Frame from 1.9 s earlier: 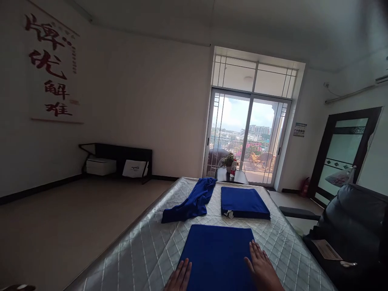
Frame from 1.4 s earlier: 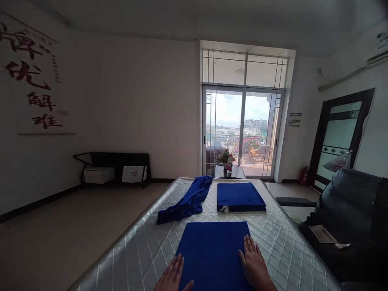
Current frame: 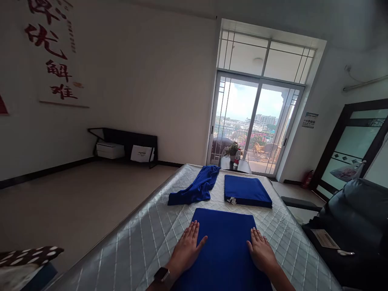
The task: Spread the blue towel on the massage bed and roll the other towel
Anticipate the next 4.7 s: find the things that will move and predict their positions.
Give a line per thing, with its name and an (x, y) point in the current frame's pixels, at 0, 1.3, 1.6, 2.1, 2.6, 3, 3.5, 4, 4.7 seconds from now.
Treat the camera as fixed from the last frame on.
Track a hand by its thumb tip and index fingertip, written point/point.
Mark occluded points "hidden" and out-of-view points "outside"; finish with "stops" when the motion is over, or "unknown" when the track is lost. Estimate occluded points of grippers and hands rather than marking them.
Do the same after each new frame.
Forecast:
left hand: (206, 238)/(199, 224) (248, 228)/(241, 217) (247, 224)/(242, 215) (210, 217)/(203, 208) (210, 216)/(202, 208) (210, 217)/(202, 208) (216, 214)/(206, 207) (250, 227)/(247, 218) (210, 222)/(203, 212)
right hand: (248, 241)/(251, 230) (247, 226)/(248, 216) (247, 225)/(248, 216) (246, 225)/(248, 216) (245, 224)/(248, 216) (244, 228)/(248, 219) stops

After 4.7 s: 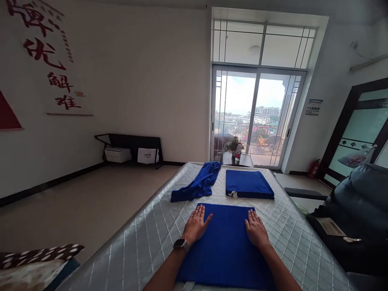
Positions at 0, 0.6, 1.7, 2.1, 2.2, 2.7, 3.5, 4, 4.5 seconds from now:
left hand: (211, 216)/(204, 207) (211, 216)/(203, 206) (205, 232)/(198, 218) (203, 231)/(197, 218) (203, 232)/(197, 218) (210, 233)/(202, 217) (202, 253)/(199, 233) (197, 254)/(193, 234) (219, 259)/(216, 236)
right hand: (246, 221)/(249, 212) (248, 231)/(251, 220) (248, 231)/(251, 220) (248, 231)/(250, 219) (248, 233)/(250, 221) (249, 248)/(252, 234) (250, 249)/(252, 235) (253, 258)/(255, 242) (249, 266)/(251, 251)

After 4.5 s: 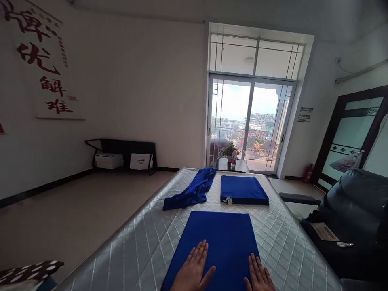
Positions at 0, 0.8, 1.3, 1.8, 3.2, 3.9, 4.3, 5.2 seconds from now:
left hand: (212, 269)/(209, 245) (187, 280)/(184, 254) unknown

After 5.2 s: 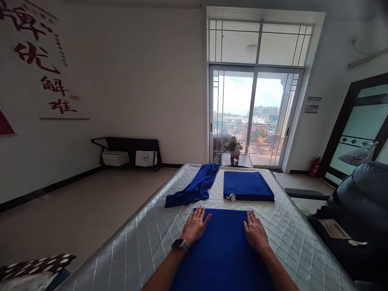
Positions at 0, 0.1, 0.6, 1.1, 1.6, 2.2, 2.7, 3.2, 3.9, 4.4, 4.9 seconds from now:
left hand: (209, 218)/(205, 209) (207, 218)/(203, 208) (208, 217)/(202, 208) (208, 218)/(202, 208) (254, 237)/(252, 222) (206, 230)/(202, 217) unknown
right hand: (245, 223)/(248, 214) (244, 223)/(248, 213) (244, 223)/(248, 214) (244, 231)/(248, 219) (247, 236)/(247, 220) (245, 231)/(248, 219) (244, 234)/(247, 222) (247, 249)/(250, 234) (249, 249)/(250, 233) (248, 251)/(250, 235) (250, 278)/(253, 257)

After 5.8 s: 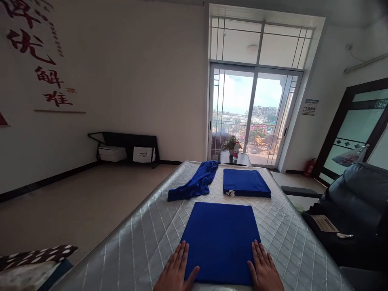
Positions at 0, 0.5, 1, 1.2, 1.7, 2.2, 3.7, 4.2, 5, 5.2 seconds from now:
left hand: (194, 270)/(188, 245) (194, 271)/(189, 245) (208, 264)/(202, 240) (240, 257)/(234, 235) (229, 243)/(222, 226) (202, 245)/(195, 227) (234, 226)/(227, 214) (204, 219)/(194, 210) (205, 218)/(196, 209) (224, 226)/(218, 213)
right hand: (248, 262)/(250, 245) (245, 257)/(248, 241) (243, 244)/(247, 231) (245, 246)/(247, 231) (245, 245)/(248, 231) (244, 245)/(248, 232) (245, 226)/(248, 216) (245, 226)/(248, 216) (243, 215)/(246, 207) (243, 215)/(246, 206)

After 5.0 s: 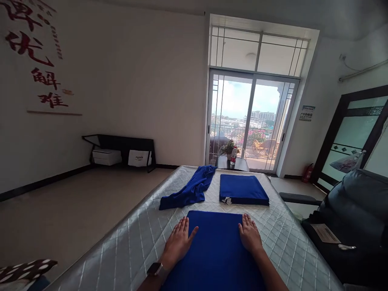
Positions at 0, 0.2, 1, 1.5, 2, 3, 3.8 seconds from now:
left hand: (198, 230)/(189, 219) (219, 239)/(214, 224) (212, 222)/(208, 212) (201, 221)/(195, 211) (201, 220)/(195, 211) (238, 241)/(234, 226) (200, 237)/(193, 223)
right hand: (240, 226)/(244, 216) (241, 225)/(244, 216) (241, 226)/(244, 216) (241, 226)/(243, 216) (240, 233)/(243, 222) (242, 237)/(243, 224) (242, 239)/(244, 227)

